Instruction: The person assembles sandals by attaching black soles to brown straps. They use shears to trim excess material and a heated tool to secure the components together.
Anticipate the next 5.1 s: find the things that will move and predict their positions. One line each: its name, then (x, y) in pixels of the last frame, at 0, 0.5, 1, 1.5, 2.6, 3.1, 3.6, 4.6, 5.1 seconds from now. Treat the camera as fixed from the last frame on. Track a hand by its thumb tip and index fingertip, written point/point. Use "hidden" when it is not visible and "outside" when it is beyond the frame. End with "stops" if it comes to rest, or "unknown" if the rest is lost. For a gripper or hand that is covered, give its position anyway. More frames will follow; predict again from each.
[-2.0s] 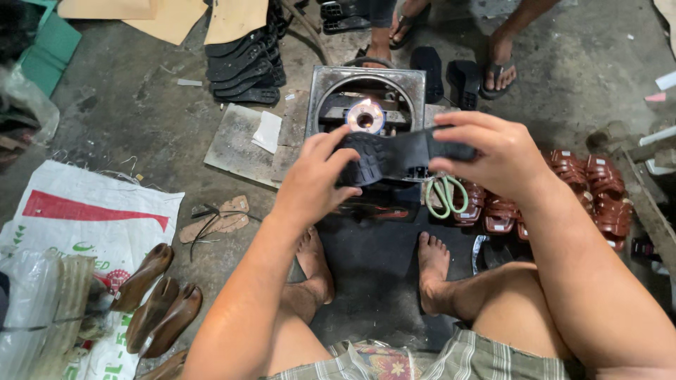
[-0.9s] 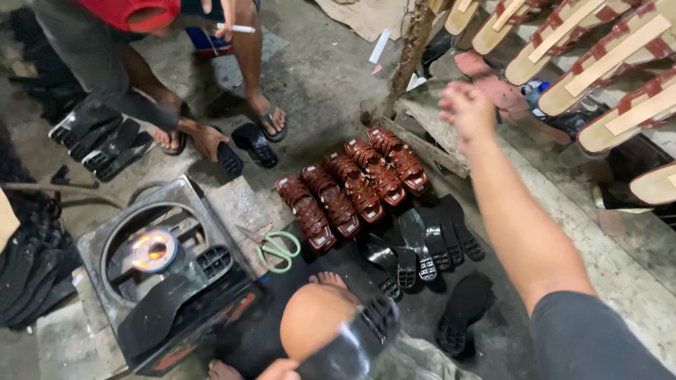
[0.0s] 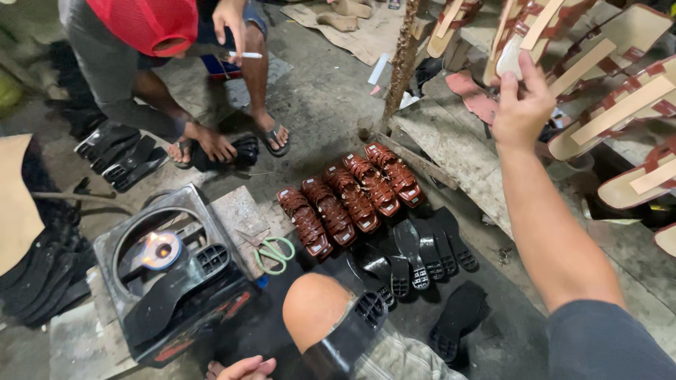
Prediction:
black sandal sole: (346, 338) (346, 338) (346, 338) (346, 338) (346, 338) (346, 338) (346, 338) (348, 309) outside
brown strapped sandal upper: (533, 30) outside outside outside (103, 298) (75, 307) outside outside outside
left hand: (295, 348)/(270, 323) outside/(267, 318) outside outside outside/(215, 367) outside/(149, 363) outside outside outside
right hand: (502, 79)/(515, 58) outside outside outside (150, 259)/(146, 245) (152, 252)/(147, 240) (313, 372)/outside (348, 302)/(354, 296) outside/(317, 356)

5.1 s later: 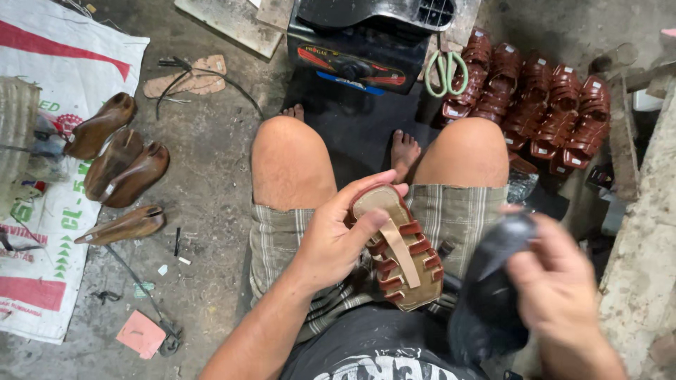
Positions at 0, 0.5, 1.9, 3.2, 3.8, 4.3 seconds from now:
black sandal sole: (492, 290) (440, 298) (416, 282) (463, 261) (442, 280) (416, 269)
brown strapped sandal upper: (397, 248) (386, 281) (433, 240) (458, 227) (445, 248) (424, 244)
left hand: (379, 208)/(392, 174) (341, 241)/(416, 197) (348, 219)/(364, 181) (416, 300)/(412, 244) (421, 277)/(438, 239) (405, 261)/(422, 245)
right hand: (512, 252)/(509, 215) (440, 266)/(438, 226) (452, 345)/(438, 281) (492, 250)/(514, 229) (456, 290)/(467, 261) (433, 275)/(447, 258)

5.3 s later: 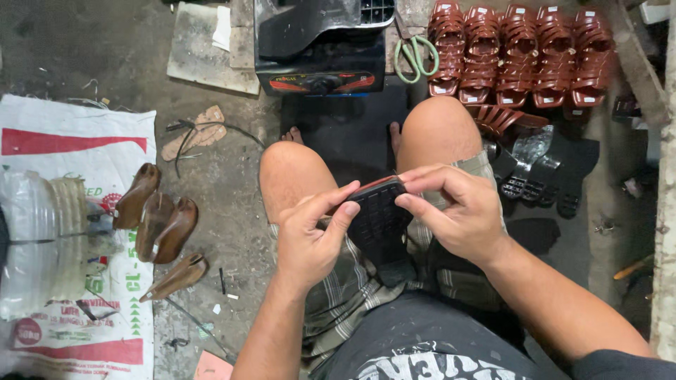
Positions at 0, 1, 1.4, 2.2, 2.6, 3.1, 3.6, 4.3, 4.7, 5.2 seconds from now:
black sandal sole: (380, 224) (387, 222) (388, 200) (427, 197) (448, 205) (441, 220) (386, 199) (370, 224) (389, 211) (393, 199)
brown strapped sandal upper: (372, 186) (378, 248) (339, 222) (412, 211) (420, 223) (431, 284) (383, 225) (380, 230) (413, 229) (405, 228)
left hand: (353, 206)/(353, 184) (302, 216)/(291, 192) (431, 221)/(432, 197) (427, 212)/(413, 201) (430, 219)/(416, 205) (430, 283)/(406, 239) (364, 252)/(341, 218) (383, 238)/(358, 215) (371, 251)/(363, 224) (360, 260)/(363, 223)
right hand: (406, 201)/(412, 191) (444, 240)/(440, 202) (444, 223)/(445, 190) (466, 211)/(455, 186) (495, 217)/(473, 188) (448, 297)/(432, 248) (398, 230)/(385, 204) (390, 233)/(383, 222) (389, 252)/(388, 234) (388, 255)/(397, 230)

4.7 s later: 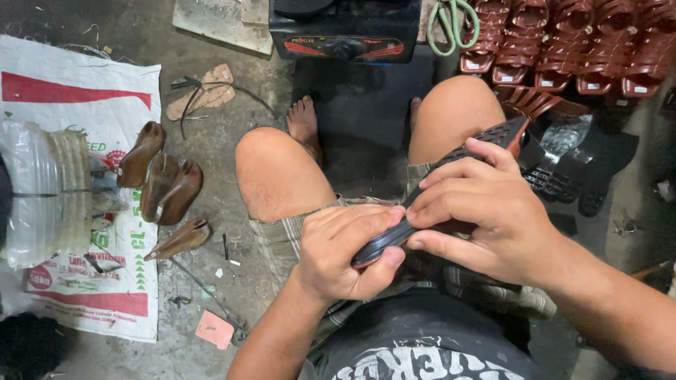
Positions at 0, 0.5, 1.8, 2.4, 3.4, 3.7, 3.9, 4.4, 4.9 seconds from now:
black sandal sole: (423, 201) (429, 188) hidden (381, 256) (389, 235) (391, 236) (391, 235) (391, 236) (389, 246)
brown strapped sandal upper: (449, 224) (440, 222) (383, 212) (364, 254) (370, 237) (374, 237) (373, 236) (371, 237) (369, 246)
black-handled hammer: (498, 272) (498, 272) (498, 272) (458, 258) (467, 281) (458, 260) (464, 260) (460, 251) (453, 251)
left hand: (397, 244)/(392, 214) (386, 255)/(391, 212) (355, 184)/(350, 138) (384, 258)/(347, 180) (397, 288)/(363, 184) (400, 278)/(370, 188) (396, 274)/(370, 186) (391, 276)/(372, 186) (387, 277)/(356, 174)
right hand: (417, 245)/(418, 226) (416, 248)/(429, 222) (425, 245)/(405, 225) (479, 277)/(452, 240) (435, 296)/(429, 289) (433, 289)/(424, 281) (433, 285)/(425, 278) (430, 277)/(421, 271) (421, 278)/(413, 269)

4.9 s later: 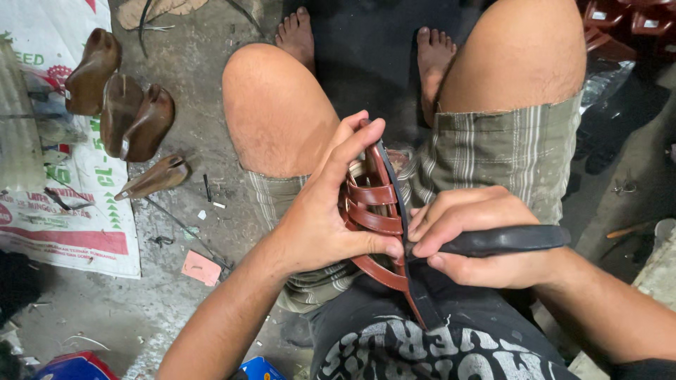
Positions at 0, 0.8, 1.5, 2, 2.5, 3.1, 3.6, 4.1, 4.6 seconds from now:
black sandal sole: (405, 224) (409, 238) (417, 248) (424, 218) (427, 210) (437, 214) (427, 211) (423, 249) (427, 268)
brown strapped sandal upper: (380, 222) (382, 239) (386, 249) (394, 218) (400, 214) (410, 231) (397, 213) (400, 244) (398, 247)
black-handled hammer: (491, 241) (500, 248) (512, 215) (531, 235) (543, 239) (579, 244) (595, 275) (526, 281) (518, 285)
left hand: (396, 259)/(373, 130) (393, 248)/(388, 138) (405, 236)/(399, 137) (420, 237)/(412, 130) (421, 224)/(416, 151) (425, 232)/(424, 182) (434, 270)/(439, 141) (416, 282)/(438, 213) (426, 300)/(445, 250)
right hand: (436, 262)/(429, 252) (441, 254)/(437, 243) (450, 242)/(442, 233) (463, 238)/(458, 227) (464, 235)/(460, 228) (486, 244)/(480, 232) (496, 268)/(488, 255) (462, 281)/(458, 275) (472, 299)/(466, 294)

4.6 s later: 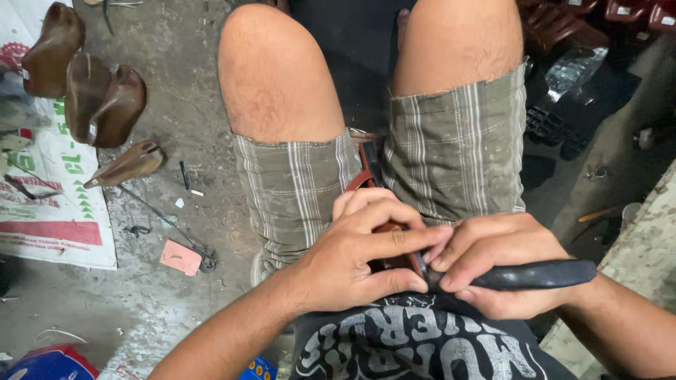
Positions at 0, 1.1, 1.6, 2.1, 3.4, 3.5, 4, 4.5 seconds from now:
black sandal sole: (418, 259) (426, 204) (446, 182) (416, 185) (433, 193) (436, 198) (452, 185) (453, 194)
brown strapped sandal upper: (389, 237) (438, 237) (443, 199) (400, 189) (412, 207) (414, 207) (428, 203) (432, 213)
black-handled hammer: (512, 277) (554, 270) (554, 223) (519, 272) (522, 245) (523, 244) (533, 236) (522, 234)
left hand: (417, 292)/(438, 240) (439, 258)/(450, 192) (459, 223)/(447, 164) (419, 254)/(409, 127) (422, 264)/(446, 177) (422, 261)/(449, 189) (425, 258)/(443, 138) (441, 243)/(455, 129)
right hand: (465, 290)/(458, 286) (480, 290)/(484, 230) (495, 211)/(507, 189) (467, 287)/(468, 250) (473, 268)/(466, 255) (475, 269)/(468, 257) (479, 261)/(472, 249) (473, 260)/(467, 248)

